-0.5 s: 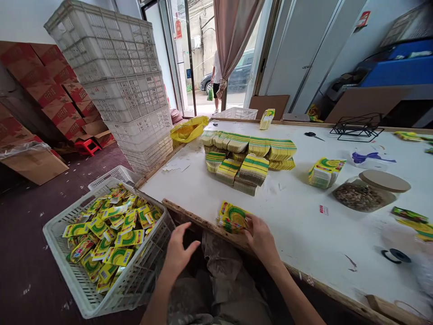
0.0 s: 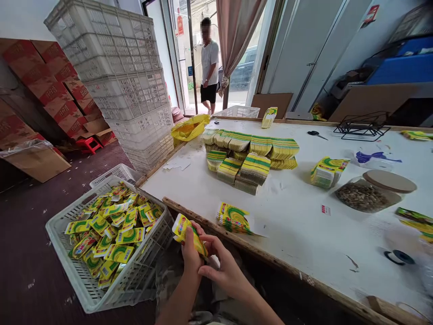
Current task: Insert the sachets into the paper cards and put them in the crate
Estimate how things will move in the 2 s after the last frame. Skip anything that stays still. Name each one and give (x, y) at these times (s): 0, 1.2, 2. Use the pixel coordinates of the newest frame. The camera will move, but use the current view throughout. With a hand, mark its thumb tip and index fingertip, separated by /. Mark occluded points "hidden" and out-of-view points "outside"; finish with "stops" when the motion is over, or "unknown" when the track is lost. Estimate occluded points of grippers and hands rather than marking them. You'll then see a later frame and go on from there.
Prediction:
yellow-green paper card: (190, 237) (224, 253) (214, 253)
left hand: (189, 226)/(196, 228) (222, 263)/(219, 237) (216, 266)/(213, 236)
right hand: (198, 269)/(199, 241) (218, 241)/(211, 226) (222, 265)/(209, 258)

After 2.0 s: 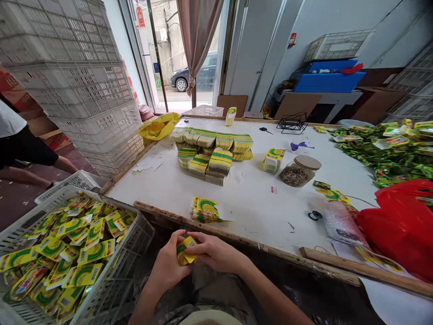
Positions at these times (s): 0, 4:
yellow-green paper card: (206, 209) (202, 254)
left hand: (190, 262)/(186, 233) (212, 273)/(196, 236)

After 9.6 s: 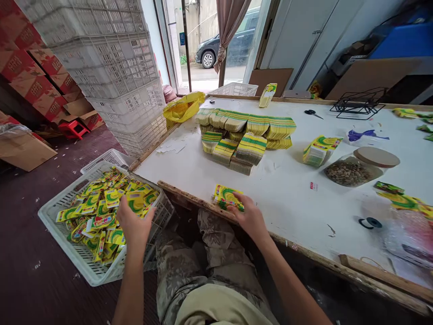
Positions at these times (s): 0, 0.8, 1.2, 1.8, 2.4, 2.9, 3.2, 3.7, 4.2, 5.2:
yellow-green paper card: (229, 197) (206, 207) (177, 222) (199, 213) (206, 223) (214, 230) (204, 227) (206, 226) (198, 221) (131, 201)
yellow-green paper card: hidden (231, 194) (231, 194) (231, 194) (231, 194) (231, 194) (231, 194) (231, 194) (231, 194) (178, 225)
left hand: (158, 206)/(135, 193) (206, 224)/(202, 209) (174, 213)/(182, 214) (189, 215)/(187, 207) (211, 233)/(204, 211) (215, 238)/(212, 216) (211, 234)/(204, 214) (206, 235)/(206, 216) (195, 223)/(191, 207) (171, 213)/(180, 216)
right hand: (229, 207)/(229, 195) (216, 217)/(221, 206) (183, 260)/(189, 231) (214, 218)/(213, 220) (214, 222)/(221, 199) (217, 219)/(209, 205) (208, 232)/(197, 216) (211, 239)/(203, 231) (211, 230)/(208, 208) (183, 257)/(187, 227)

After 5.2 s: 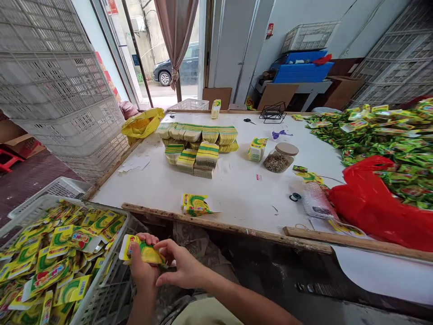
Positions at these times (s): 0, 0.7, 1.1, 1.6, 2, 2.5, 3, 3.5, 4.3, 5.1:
yellow-green paper card: (143, 252) (173, 242) (179, 240) (178, 238) (177, 244) (183, 245) (185, 244) (102, 232) hidden hidden
left hand: (136, 240)/(148, 241) (169, 253)/(161, 223) (185, 252)/(176, 225) (182, 255)/(178, 232) (182, 252)/(177, 233) (186, 253)/(180, 230) (184, 249)/(178, 225) (121, 237)/(96, 228) (117, 244)/(113, 242) (84, 254)/(80, 250)
right hand: (154, 287)/(156, 251) (182, 241)/(176, 242) (182, 232)/(182, 211) (175, 253)/(173, 221) (180, 253)/(172, 248) (185, 255)/(178, 252) (182, 256)/(174, 238) (210, 215)/(207, 208) (207, 216)/(206, 208) unknown

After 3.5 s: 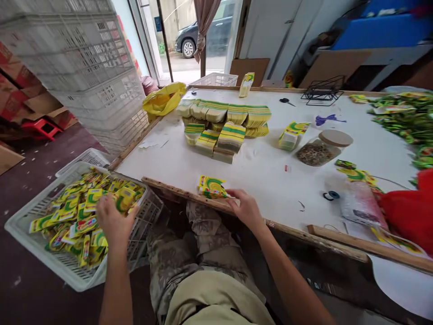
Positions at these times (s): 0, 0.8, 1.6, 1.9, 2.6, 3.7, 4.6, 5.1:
yellow-green paper card: (213, 187) (215, 190) (216, 191) (216, 191) (196, 224) (185, 230) (195, 221) (194, 215)
left hand: (140, 205)/(119, 194) (137, 210)/(133, 208) (110, 213)/(107, 210) (114, 209)/(115, 206) (180, 228)/(199, 214) (175, 223)/(184, 221) (186, 218)/(191, 218) (168, 213)/(180, 206)

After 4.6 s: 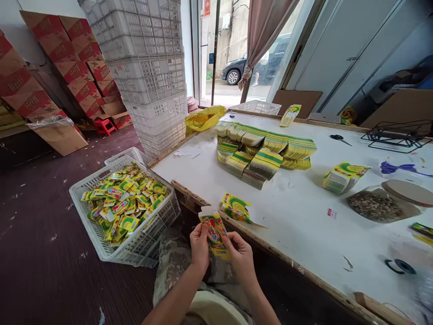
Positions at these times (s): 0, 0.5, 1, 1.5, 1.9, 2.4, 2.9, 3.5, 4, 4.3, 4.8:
yellow-green paper card: (214, 230) (216, 223) (215, 221) (220, 231) (215, 227) (213, 223) (215, 224) hidden hidden hidden hidden
yellow-green paper card: (235, 207) (235, 207) (235, 207) (235, 207) (235, 207) (235, 207) (235, 207) (236, 209) (215, 216) (199, 222) (213, 224)
left hand: (208, 223)/(211, 226) (195, 212)/(204, 210) (222, 240)/(218, 214) (223, 247)/(221, 217) (217, 246)/(215, 222) (213, 234)/(210, 217) (216, 238)/(213, 218) (172, 210)/(162, 200) (214, 233)/(211, 214) (190, 209)/(204, 214) (210, 219)/(210, 214)
right hand: (222, 237)/(221, 242) (230, 230)/(224, 228) (225, 225)/(226, 209) (220, 219)/(215, 212) (213, 232)/(211, 213) (221, 231)/(214, 220) (217, 231)/(212, 224) (243, 217)/(244, 212) unknown

